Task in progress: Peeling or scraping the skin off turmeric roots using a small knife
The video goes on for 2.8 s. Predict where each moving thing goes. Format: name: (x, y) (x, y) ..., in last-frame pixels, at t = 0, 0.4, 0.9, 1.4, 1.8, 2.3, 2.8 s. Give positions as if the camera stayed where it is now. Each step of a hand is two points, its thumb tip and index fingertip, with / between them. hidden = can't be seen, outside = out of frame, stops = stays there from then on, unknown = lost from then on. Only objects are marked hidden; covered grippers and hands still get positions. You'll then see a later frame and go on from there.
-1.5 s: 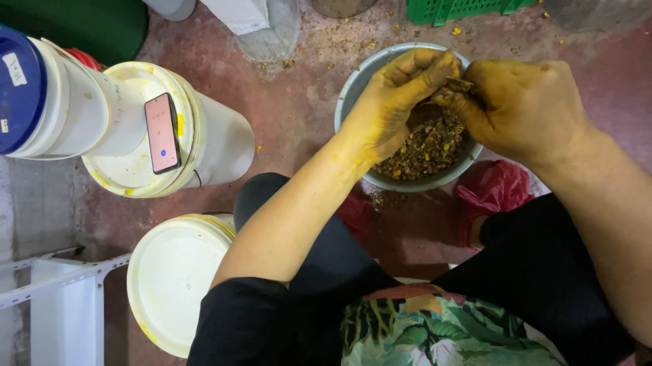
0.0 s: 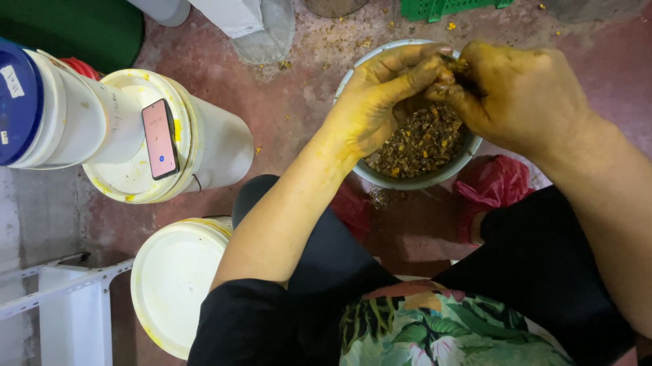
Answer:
small turmeric root: (445, 71) (450, 68) (447, 70) (447, 72) (442, 70) (434, 49) hidden
small knife: (458, 67) (469, 68) (458, 85) (463, 79) (454, 81) (465, 112) (446, 125)
left hand: (432, 72)/(443, 48) (433, 69)/(442, 66) (437, 69)/(451, 60) (435, 65)/(443, 73) (433, 64)/(443, 65) (421, 58)/(422, 22) unknown
right hand: (444, 85)/(481, 76) (447, 90)/(471, 85) (445, 97)/(480, 94) (441, 94)/(474, 71) (441, 91)/(473, 77) (446, 127)/(475, 124) (430, 147)/(451, 131)

